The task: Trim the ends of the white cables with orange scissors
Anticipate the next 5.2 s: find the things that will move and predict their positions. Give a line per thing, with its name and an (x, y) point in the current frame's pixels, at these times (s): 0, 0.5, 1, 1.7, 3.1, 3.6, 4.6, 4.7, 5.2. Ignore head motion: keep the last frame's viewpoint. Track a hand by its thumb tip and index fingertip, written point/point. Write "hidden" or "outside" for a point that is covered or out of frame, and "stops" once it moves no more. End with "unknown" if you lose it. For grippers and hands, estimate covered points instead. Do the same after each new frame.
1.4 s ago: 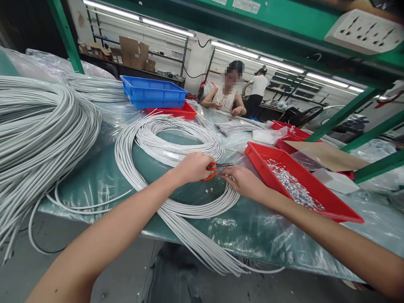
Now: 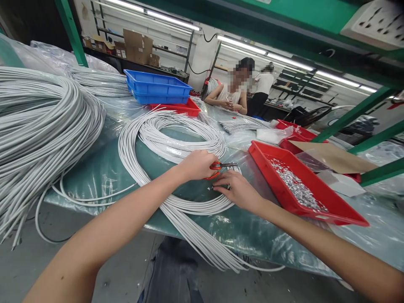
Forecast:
left hand: (210, 168)/(210, 173) (211, 168)/(210, 173) (212, 168)/(210, 173) (212, 168)/(209, 172) (208, 165)/(207, 167) (210, 166)/(208, 169) (231, 171)/(215, 172) (230, 173)/(216, 173) (231, 175)/(218, 176)
right hand: (214, 187)/(212, 187) (216, 186)/(214, 189) (214, 186)/(207, 187) (212, 188)/(211, 191) (304, 157)/(297, 159) (236, 164)/(239, 168) (249, 161)/(239, 169) stops

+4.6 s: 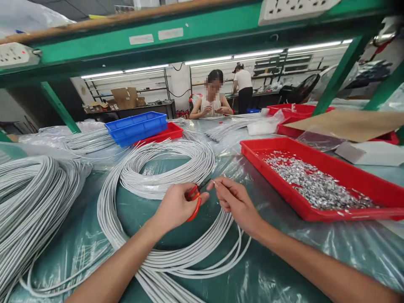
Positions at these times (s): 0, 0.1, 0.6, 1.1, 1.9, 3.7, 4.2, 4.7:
white cable: (237, 251) (240, 253) (243, 248) (242, 250) (244, 245) (241, 247) stops
left hand: (207, 197)/(191, 203) (207, 199)/(192, 204) (209, 201)/(195, 207) (210, 203)/(198, 209) (212, 204)/(200, 211) (206, 200)/(197, 211) (210, 205)/(202, 213) unknown

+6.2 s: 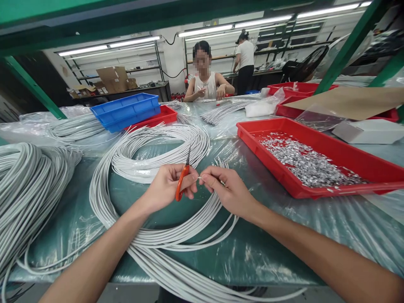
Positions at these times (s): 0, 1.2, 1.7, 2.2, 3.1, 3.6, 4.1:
orange scissors: (184, 173) (187, 174) (192, 181) (192, 181) (190, 183) (191, 183) (182, 172)
left hand: (204, 178)/(198, 183) (201, 176)/(195, 182) (203, 187)/(193, 193) (201, 186)/(189, 194) (204, 186)/(189, 196) (205, 186)/(193, 197) (200, 173)/(194, 177)
right hand: (203, 175)/(203, 188) (207, 164)/(204, 173) (206, 164)/(206, 173) (205, 165)/(205, 175) (205, 168)/(206, 171) (211, 167)/(210, 172) (203, 175)/(199, 180)

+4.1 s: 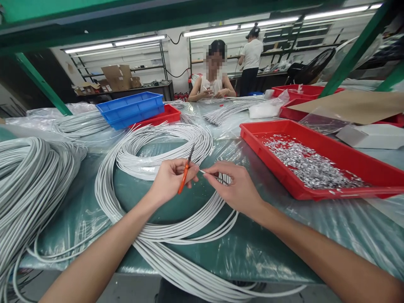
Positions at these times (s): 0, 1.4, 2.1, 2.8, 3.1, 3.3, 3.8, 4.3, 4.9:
orange scissors: (186, 169) (192, 183) (191, 181) (191, 178) (192, 174) (191, 175) (191, 176) (194, 178) (194, 179)
left hand: (204, 171)/(198, 174) (194, 192)/(197, 193) (195, 190)/(197, 189) (200, 185)/(197, 189) (200, 177)/(197, 182) (204, 180)/(202, 180) (205, 176)/(192, 183) (206, 182)/(192, 189) (207, 183)/(194, 191)
right hand: (207, 173)/(203, 178) (206, 182)/(201, 186) (205, 180)/(201, 185) (205, 179)/(203, 182) (202, 176)/(207, 187) (204, 177)/(207, 187) (212, 160)/(211, 169) (210, 164)/(209, 172) (209, 164)/(208, 174)

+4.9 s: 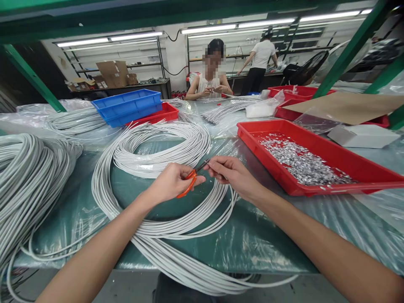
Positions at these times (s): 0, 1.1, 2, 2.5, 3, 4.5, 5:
orange scissors: (193, 177) (185, 169) (184, 173) (192, 187) (193, 184) (186, 173) (188, 172)
left hand: (205, 181)/(192, 188) (204, 166)/(195, 176) (202, 173)/(198, 183) (197, 196)/(198, 198) (194, 192)/(193, 194) (205, 178)/(200, 176) (205, 176)/(199, 176)
right hand: (208, 162)/(206, 171) (203, 171)/(199, 179) (202, 178)/(203, 184) (204, 190)/(201, 196) (202, 185)/(200, 189) (207, 172)/(201, 175) (207, 171)/(202, 175)

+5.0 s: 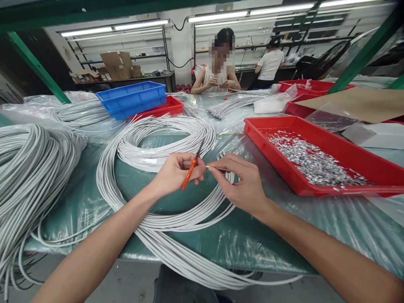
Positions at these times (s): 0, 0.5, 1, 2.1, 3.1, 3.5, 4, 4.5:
orange scissors: (193, 167) (199, 171) (199, 172) (200, 174) (192, 163) (191, 163) (190, 162) (193, 165)
left hand: (211, 171)/(204, 172) (211, 177)/(200, 181) (211, 177)/(201, 183) (213, 178)/(203, 184) (212, 165)/(203, 170) stops
right hand: (213, 167)/(208, 171) (218, 154)/(215, 161) (216, 156)/(215, 163) (216, 158)/(215, 162) (212, 165)/(208, 170) (211, 167)/(207, 172) (211, 168)/(209, 172) (207, 167)/(206, 177)

